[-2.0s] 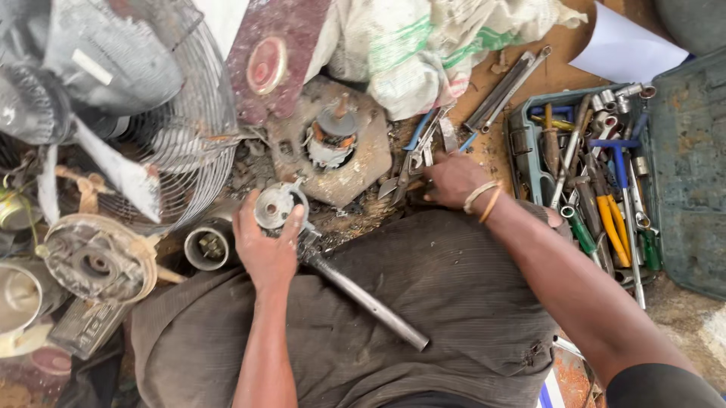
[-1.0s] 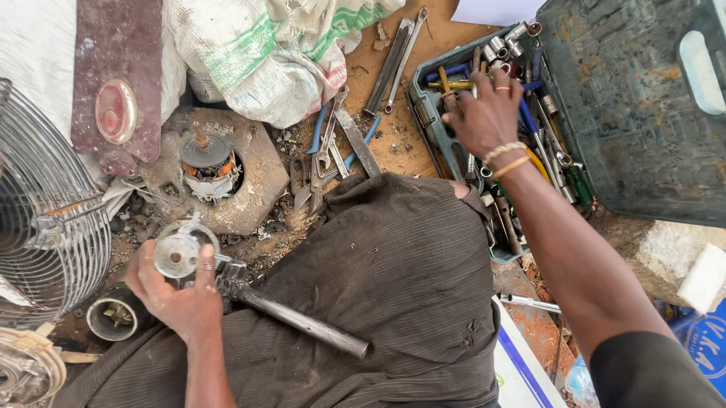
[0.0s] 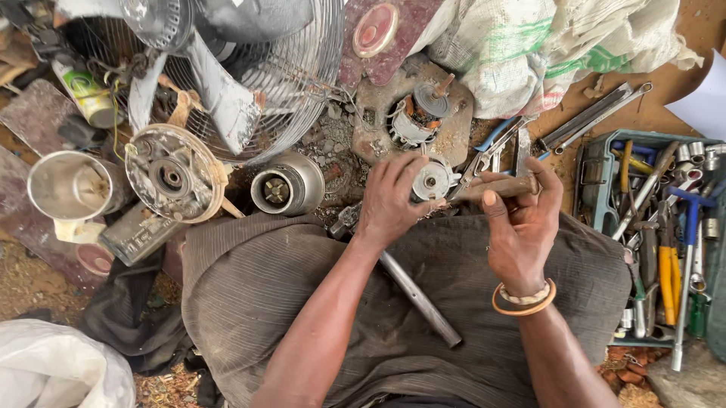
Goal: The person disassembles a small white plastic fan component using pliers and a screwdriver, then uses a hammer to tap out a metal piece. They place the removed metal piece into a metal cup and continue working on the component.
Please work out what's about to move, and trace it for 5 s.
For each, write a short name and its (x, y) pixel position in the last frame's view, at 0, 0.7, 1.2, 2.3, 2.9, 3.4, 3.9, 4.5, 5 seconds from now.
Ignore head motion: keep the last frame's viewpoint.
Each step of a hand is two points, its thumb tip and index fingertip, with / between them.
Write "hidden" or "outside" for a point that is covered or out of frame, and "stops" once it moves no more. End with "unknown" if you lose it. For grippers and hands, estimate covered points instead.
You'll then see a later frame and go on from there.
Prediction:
round silver motor end bracket: (432, 181) (424, 183) (429, 184) (400, 195) (333, 170) (353, 184) (385, 193) (401, 202) (412, 206)
rusty metal chisel: (496, 188) (435, 193) (489, 188) (570, 177) (563, 180) stops
yellow-handled pliers: (668, 270) (668, 270) (668, 270) (668, 270) (668, 270) (653, 259) (670, 317) (416, 306) (434, 278)
left hand: (440, 207)/(429, 157) (433, 205)/(421, 157) (437, 206)/(418, 161) (373, 174)/(404, 175) (295, 162)/(325, 149) (325, 165)/(357, 157) (350, 166)/(392, 177) (375, 174)/(411, 175) (380, 171)/(409, 175)
right hand: (491, 192)/(529, 160) (447, 192)/(443, 175) (485, 191)/(519, 168) (566, 183)/(580, 160) (412, 264)/(418, 248) (632, 264)/(666, 262) (692, 337)/(694, 291) (408, 312)/(391, 285) (415, 280)/(420, 284)

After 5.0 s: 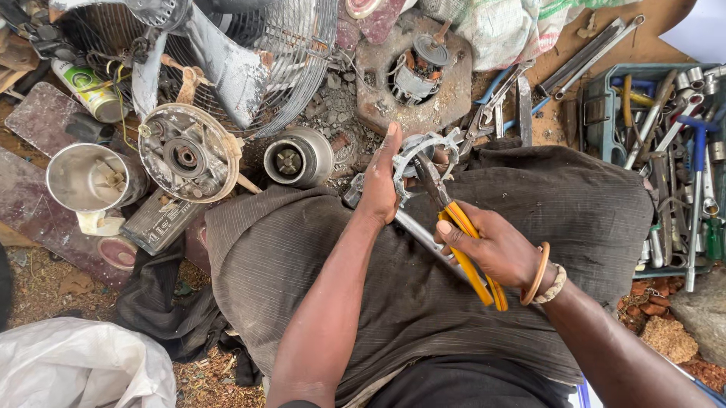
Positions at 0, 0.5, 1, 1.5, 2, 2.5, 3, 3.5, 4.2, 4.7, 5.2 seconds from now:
round silver motor end bracket: (424, 162) (424, 164) (401, 158) (405, 164) (411, 167) (401, 165) (412, 171) (408, 176) (389, 158) (395, 152) outside
yellow-handled pliers: (456, 224) (455, 207) (449, 258) (459, 237) (453, 215) (452, 213) (458, 197) (453, 204) (457, 236) (464, 220) (461, 206)
left hand: (389, 129)/(418, 132) (401, 139)/(416, 141) (381, 133)/(412, 140) (384, 133)/(416, 143) (383, 138)/(399, 138) (383, 137)/(408, 145) (390, 142)/(405, 143) (390, 148)/(410, 153) (357, 130)/(378, 121) (413, 139)/(411, 114) outside
right hand: (437, 228)/(442, 235) (445, 218)/(455, 201) (446, 249)/(422, 264) (443, 239)/(432, 223) (434, 215)/(440, 222) (440, 222)/(448, 202) (469, 204)/(452, 168) (433, 213)/(444, 199) (445, 229)/(431, 216) (462, 208)/(446, 204) (456, 191)/(442, 187)

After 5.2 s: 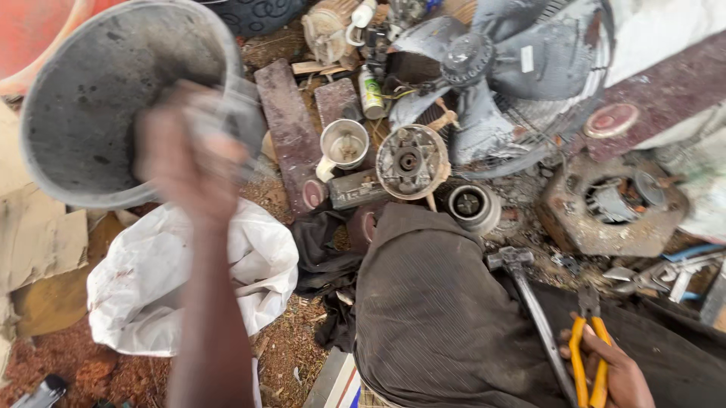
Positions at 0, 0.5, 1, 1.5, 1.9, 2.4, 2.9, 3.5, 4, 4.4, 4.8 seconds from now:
yellow-handled pliers: (590, 346) (584, 323) (560, 310) (567, 322) stops
motor rotor with shaft and disc: (644, 189) (644, 189) (644, 189) (646, 182) (673, 287) (609, 321) (577, 293) (562, 277) (558, 263) (560, 263) (562, 258)
long flat metal blade: outside outside outside outside outside outside outside outside outside (612, 285) (603, 288)
left hand: (220, 129)/(204, 109) (459, 265)/(454, 252) (619, 233)/(601, 178) (684, 201)/(666, 168) (703, 285)/(705, 244) (608, 297)/(603, 245) (566, 314)/(559, 287) (582, 298)/(569, 270) (571, 277)/(555, 246) stops
right hand: (590, 330)/(574, 317) (564, 334)/(568, 313) (532, 334)/(554, 314) (583, 329)/(591, 310) (678, 327)/(685, 298) (614, 349)/(641, 329) (609, 330)/(632, 301) outside outside (598, 316)/(627, 281) (601, 308)/(615, 280)

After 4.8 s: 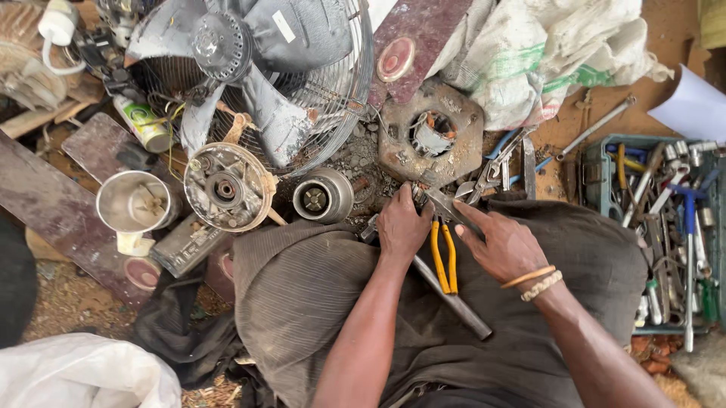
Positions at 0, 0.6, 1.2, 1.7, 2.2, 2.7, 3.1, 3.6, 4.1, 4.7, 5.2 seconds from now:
motor rotor with shaft and disc: (416, 195) (416, 195) (415, 197) (407, 195) (404, 199) stops
long flat metal blade: (451, 212) (448, 207) (442, 206) (453, 216) (437, 209) (438, 213) (432, 203) (432, 201) (434, 209) (435, 208) (430, 204)
left hand: (431, 204)/(409, 186) (427, 205)/(405, 181) (427, 207)/(404, 184) (416, 202)/(392, 184) stops
right hand: (458, 229)/(458, 198) (458, 224)/(457, 197) (457, 227)/(453, 198) (453, 230)/(457, 206) (443, 227)/(441, 204) (441, 231)/(441, 204) (444, 227)/(441, 203) (446, 221)/(439, 195) (437, 229)/(437, 202) stops

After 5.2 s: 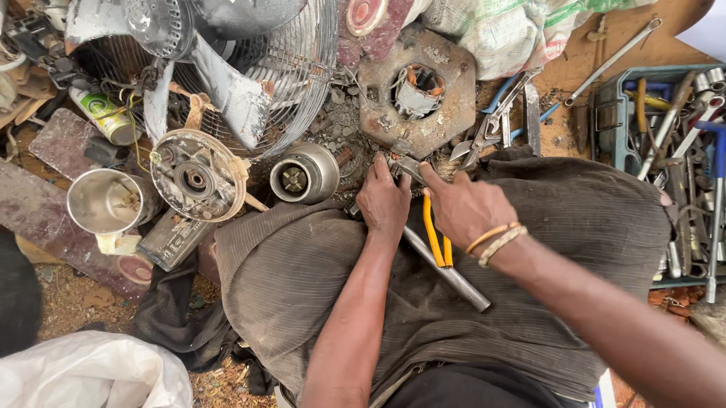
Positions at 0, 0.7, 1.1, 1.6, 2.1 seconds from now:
motor rotor with shaft and disc: (392, 169) (401, 163) (398, 162) (397, 159) (292, 201)
long flat metal blade: (415, 172) (488, 148) (493, 145) stops
left hand: (408, 173)/(377, 154) (420, 166)/(396, 149) (417, 164)/(402, 154) (384, 161)/(403, 147) (316, 213)/(280, 193)
right hand: (432, 196)/(428, 164) (479, 164)/(482, 148) (483, 160)/(485, 146) (480, 159)/(482, 145) (480, 155)/(481, 140)

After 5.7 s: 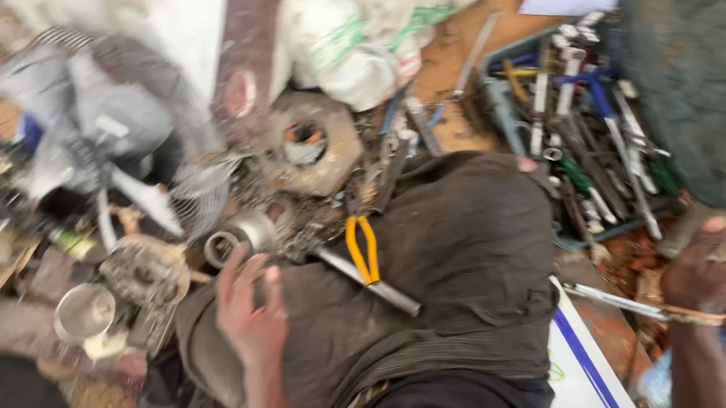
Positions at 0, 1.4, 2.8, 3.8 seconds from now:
motor stator with copper coils and white plastic: (303, 143) (322, 186) (300, 131) (330, 132)
left hand: (272, 275)/(262, 264) (334, 181)/(323, 171) (313, 114)/(308, 129) (340, 124)/(334, 140)
right hand: (692, 223)/(723, 214) (361, 220)/(361, 176) (365, 195)/(373, 197) (386, 214)/(395, 216)

